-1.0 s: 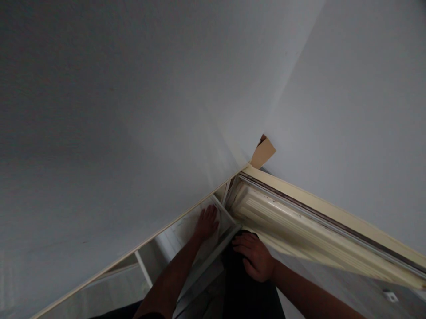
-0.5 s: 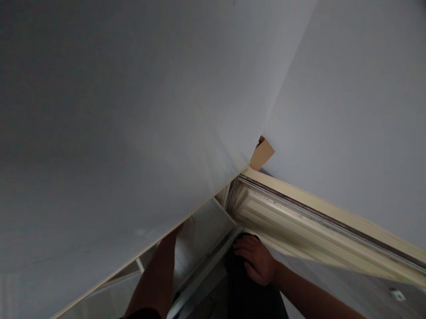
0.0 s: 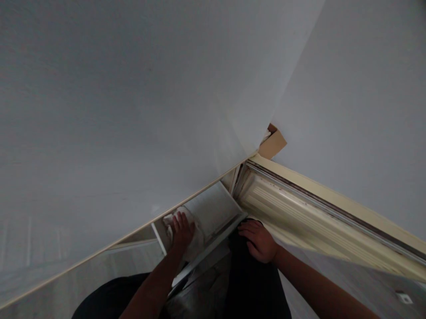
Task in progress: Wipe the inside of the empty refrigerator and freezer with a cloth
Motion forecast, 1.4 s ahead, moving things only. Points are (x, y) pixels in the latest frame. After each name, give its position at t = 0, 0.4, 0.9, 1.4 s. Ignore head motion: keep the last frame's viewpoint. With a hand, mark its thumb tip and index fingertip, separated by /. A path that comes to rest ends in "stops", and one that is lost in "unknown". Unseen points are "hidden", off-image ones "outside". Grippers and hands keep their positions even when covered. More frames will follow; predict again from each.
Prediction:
white cloth: (181, 226) (195, 232) (213, 216) hidden
left hand: (193, 225)/(189, 214) (204, 242)/(207, 228) (219, 224)/(226, 214) (214, 191)/(210, 185)

